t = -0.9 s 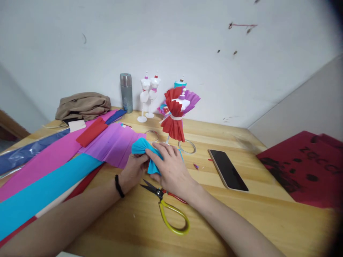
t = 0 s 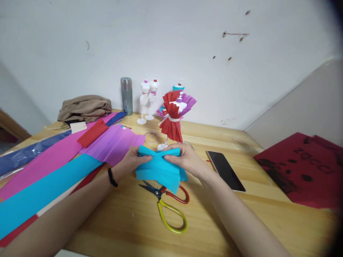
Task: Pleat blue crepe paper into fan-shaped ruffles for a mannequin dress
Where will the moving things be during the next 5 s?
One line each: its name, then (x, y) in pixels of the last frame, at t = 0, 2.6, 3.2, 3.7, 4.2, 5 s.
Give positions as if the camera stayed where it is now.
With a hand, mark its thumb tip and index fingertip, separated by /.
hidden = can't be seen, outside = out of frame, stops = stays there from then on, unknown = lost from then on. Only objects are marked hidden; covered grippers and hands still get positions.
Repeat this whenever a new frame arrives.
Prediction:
blue crepe paper piece: (160, 167) (139, 170) (142, 172) (150, 161) (157, 156) (153, 167)
small mannequin in red and purple dress: (174, 119) (174, 118) (183, 113) stops
left hand: (154, 159)/(153, 157) (120, 151)/(122, 154) (130, 154)/(134, 156) (143, 146)/(145, 145) unknown
right hand: (164, 156)/(165, 156) (163, 145)/(165, 144) (172, 137)/(172, 141) (170, 141)/(167, 151) (168, 150)/(167, 150) (166, 166)/(166, 166)

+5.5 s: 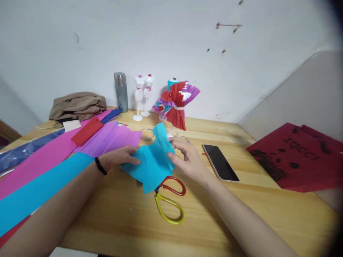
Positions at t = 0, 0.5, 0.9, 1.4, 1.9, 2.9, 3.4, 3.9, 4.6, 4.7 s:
blue crepe paper piece: (152, 161) (139, 166) (146, 174) (155, 166) (161, 158) (168, 144) (164, 152) (161, 144) stops
left hand: (142, 164)/(148, 163) (141, 149)/(142, 160) (144, 163)/(151, 161) (145, 165)/(157, 151) (146, 167)/(156, 151) (160, 150)/(164, 141) (168, 140)/(169, 130) (160, 123)/(159, 124) unknown
right hand: (167, 154)/(174, 159) (141, 194)/(140, 186) (159, 150)/(155, 150) (166, 149)/(171, 151) (176, 139)/(177, 142) (182, 121)/(182, 123) (174, 132)/(175, 136) (176, 127)/(179, 129) stops

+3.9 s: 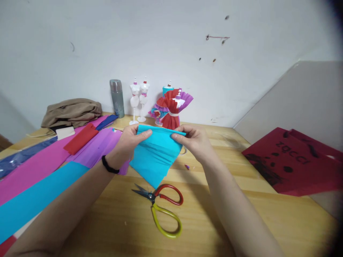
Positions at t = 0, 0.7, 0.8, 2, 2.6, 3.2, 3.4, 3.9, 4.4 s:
right hand: (171, 135)/(174, 136) (170, 134)/(172, 136) (171, 133)/(173, 135) (169, 132)/(172, 139) (168, 133)/(171, 139) (165, 139)/(165, 135) (165, 139)/(164, 141) stops

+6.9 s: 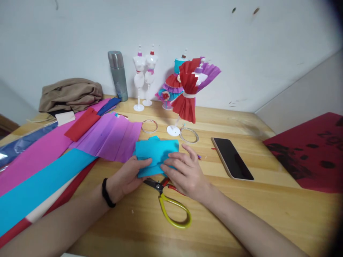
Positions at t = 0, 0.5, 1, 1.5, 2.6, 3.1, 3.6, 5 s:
blue crepe paper piece: (156, 155) (155, 155) (156, 155) (156, 156) (156, 159) stops
left hand: (158, 159)/(158, 154) (156, 159)/(155, 159) (158, 161)/(157, 158) (159, 166)/(159, 158) (155, 158)/(160, 161) (152, 159)/(160, 159) (158, 165)/(158, 165) (162, 174)/(162, 170)
right hand: (167, 169)/(161, 170) (163, 172)/(160, 174) (164, 171)/(160, 174) (165, 170)/(161, 172) (164, 171)/(161, 174) (164, 174)/(162, 179) (164, 174)/(161, 177) (164, 171)/(160, 170)

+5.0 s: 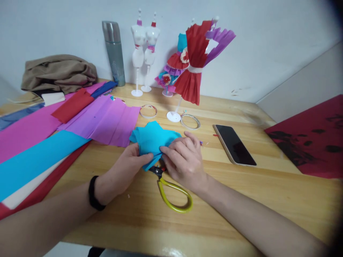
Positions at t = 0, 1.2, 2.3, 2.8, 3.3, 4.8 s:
blue crepe paper piece: (153, 142) (159, 153) (165, 158) (169, 152) (171, 147) (171, 137)
left hand: (162, 155)/(162, 151) (155, 141)/(161, 134) unknown
right hand: (164, 154)/(159, 152) (174, 140)/(175, 130) (179, 132)/(179, 124) (183, 127)/(184, 120) (188, 123)/(190, 118) (194, 118)/(197, 115)

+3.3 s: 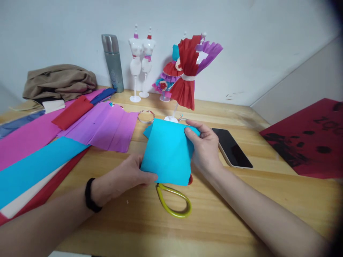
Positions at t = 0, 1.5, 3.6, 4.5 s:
blue crepe paper piece: (169, 151) (168, 141) (138, 139) (131, 140)
left hand: (159, 178)/(163, 169) (167, 158)/(162, 165) (98, 126)/(87, 127) (91, 130)/(84, 129)
right hand: (185, 128)/(186, 123) (190, 123)/(192, 120) (184, 137)/(187, 138) (166, 151)/(166, 143)

